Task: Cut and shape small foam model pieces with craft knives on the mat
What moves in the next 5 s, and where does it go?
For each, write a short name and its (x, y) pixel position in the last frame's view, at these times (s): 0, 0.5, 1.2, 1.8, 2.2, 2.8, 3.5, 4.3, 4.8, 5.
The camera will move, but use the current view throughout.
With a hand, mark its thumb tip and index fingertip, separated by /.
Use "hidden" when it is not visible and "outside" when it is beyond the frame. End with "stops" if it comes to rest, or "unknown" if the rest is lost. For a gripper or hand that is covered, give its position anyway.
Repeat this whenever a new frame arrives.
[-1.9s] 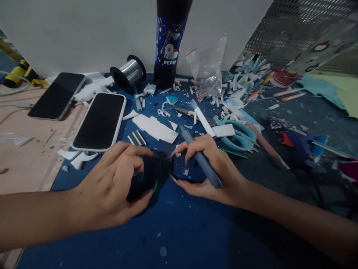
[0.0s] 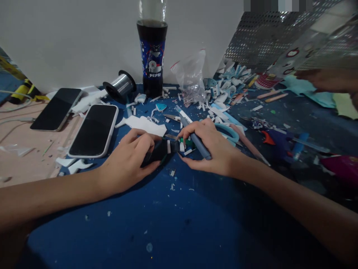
blue-grey craft knife: (197, 142) (197, 143) (196, 143) (194, 141) (193, 141) (169, 180) (156, 186) (148, 191) (195, 125) (184, 132)
small black-and-white ribbed foam piece: (123, 142) (123, 142) (123, 142) (123, 142) (126, 146) (126, 160) (128, 156) (128, 156) (134, 159) (133, 167)
left hand: (155, 156)/(149, 155) (157, 167)/(153, 166) (150, 166)/(149, 168) (142, 173)/(140, 174) (131, 155)/(119, 148) (105, 160)/(119, 169) (123, 176)/(137, 167) (123, 186)/(131, 180) (134, 160)/(133, 137) (135, 174)/(131, 142)
right hand: (186, 154)/(184, 141) (185, 154)/(183, 142) (184, 154)/(183, 143) (181, 155)/(182, 143) (187, 152)/(180, 144) (191, 173)/(168, 169) (169, 188)/(166, 196) (160, 199)/(152, 195) (190, 124)/(199, 117) (181, 131)/(188, 128)

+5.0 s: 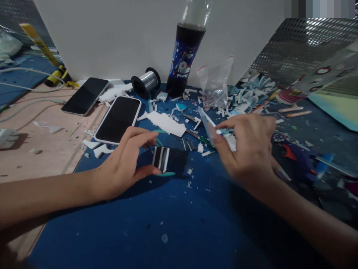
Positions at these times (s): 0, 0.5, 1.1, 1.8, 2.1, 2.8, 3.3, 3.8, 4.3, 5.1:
small black-and-white ribbed foam piece: (161, 159) (185, 176) (185, 176) (186, 175) (185, 178) (173, 154) (174, 152) (176, 156) (179, 167) (176, 163)
left hand: (160, 166)/(163, 134) (183, 182)/(189, 158) (186, 189)/(190, 162) (185, 193)/(201, 154) (186, 196)/(203, 156) (180, 170)/(187, 141) (180, 166)/(187, 139) (179, 171)/(189, 141) (180, 178)/(195, 153) (176, 167)/(190, 146)
right hand: (209, 131)/(212, 130) (183, 177)/(191, 193) (181, 178)/(190, 193) (186, 170)/(191, 194) (180, 175)/(191, 195) (206, 147)/(203, 171) (242, 103)/(234, 118) (195, 159)/(185, 155) (188, 177)/(169, 179) (189, 169)/(178, 165)

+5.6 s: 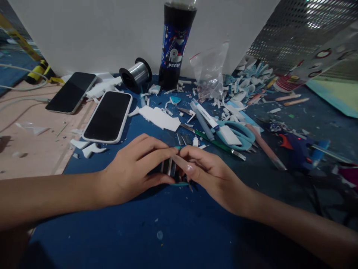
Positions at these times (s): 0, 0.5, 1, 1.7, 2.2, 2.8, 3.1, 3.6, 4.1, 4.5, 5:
short white foam strip: hidden hidden hidden hidden hidden (183, 167) (186, 162) (190, 155) (175, 166) (170, 164) (172, 170)
left hand: (179, 179)/(176, 155) (177, 184)/(174, 153) (179, 185)/(178, 153) (178, 186)/(177, 156) (178, 182)/(178, 160) (178, 181)/(177, 159) (176, 179)/(177, 150) (153, 152)/(167, 139) (174, 155)/(166, 170) (171, 156)/(164, 170) (170, 162)/(163, 176)
right hand: (176, 161)/(179, 171) (169, 163)/(181, 172) (171, 168)/(180, 171) (173, 170)/(183, 172) (169, 180)/(181, 174) (172, 172)/(178, 174) (177, 166)/(180, 169) (182, 156)/(180, 154) (172, 164)/(179, 123) (164, 178)/(173, 170) (163, 180)/(170, 185)

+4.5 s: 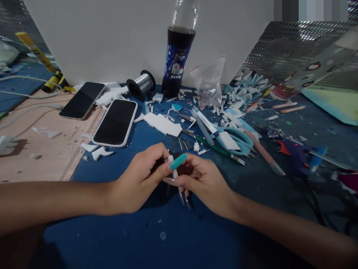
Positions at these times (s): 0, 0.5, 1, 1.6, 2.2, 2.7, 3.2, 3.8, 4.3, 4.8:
short white foam strip: (173, 167) (175, 172) (175, 171) (181, 161) (176, 174) (174, 174) (174, 170) (181, 161) hidden hidden
left hand: (173, 159)/(167, 172) (173, 164)/(167, 177) (170, 167)/(162, 182) (163, 148)/(163, 157) (171, 163)/(164, 179) (167, 167)/(156, 184) (163, 156)/(160, 173) (173, 175)/(183, 147) (171, 171)/(180, 159) (155, 156)/(141, 170)
right hand: (168, 179)/(176, 172) (167, 181)/(173, 186) (167, 188)/(177, 188) (171, 170)/(180, 178) (168, 183)/(175, 190) (164, 185)/(170, 192) (164, 183)/(171, 193) (170, 166)/(188, 179) (169, 170)/(189, 183) (204, 142)/(202, 170)

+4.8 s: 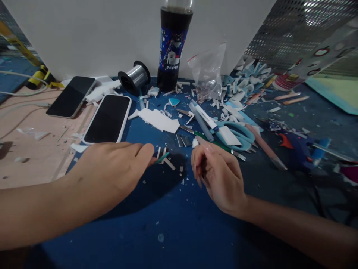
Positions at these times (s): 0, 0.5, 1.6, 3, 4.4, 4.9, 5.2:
blue-grey craft knife: (201, 122) (201, 122) (201, 122) (209, 141) (195, 157) (180, 143) (178, 143)
small black-and-white ribbed foam piece: (166, 158) (168, 160) (171, 171) (165, 159) stops
thin dark model strip: hidden hidden (161, 180) (148, 158) (149, 152) stops
left hand: (149, 156)/(136, 171) (152, 153)/(139, 161) (155, 192)/(194, 158) (145, 173)/(153, 142) (135, 191)/(136, 183) (135, 177)/(138, 179) (138, 174)/(139, 178)
right hand: (203, 139)/(201, 169) (176, 169)/(177, 165) (177, 181)/(178, 202) (206, 130)/(192, 119) (192, 165)/(182, 165) (169, 148)/(168, 148) (168, 148)/(165, 145)

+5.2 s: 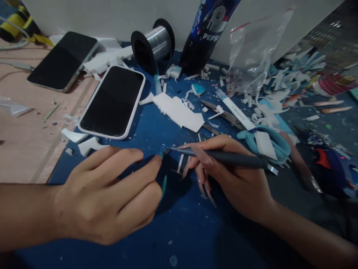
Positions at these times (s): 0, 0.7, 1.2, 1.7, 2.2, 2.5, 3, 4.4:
blue-grey craft knife: (223, 157) (223, 159) (240, 169) (242, 190) (245, 177) (237, 173) (236, 170) (224, 178)
thin dark model strip: (165, 152) (165, 153) (163, 157) (160, 163) (160, 163) (160, 163) (160, 163) (165, 162)
right hand: (198, 158)/(193, 152) (199, 158)/(193, 155) (213, 164)/(210, 158) (208, 184)/(210, 181) (215, 173)/(213, 168) (218, 170)/(212, 165) (222, 166)/(213, 163) (203, 179)/(202, 180)

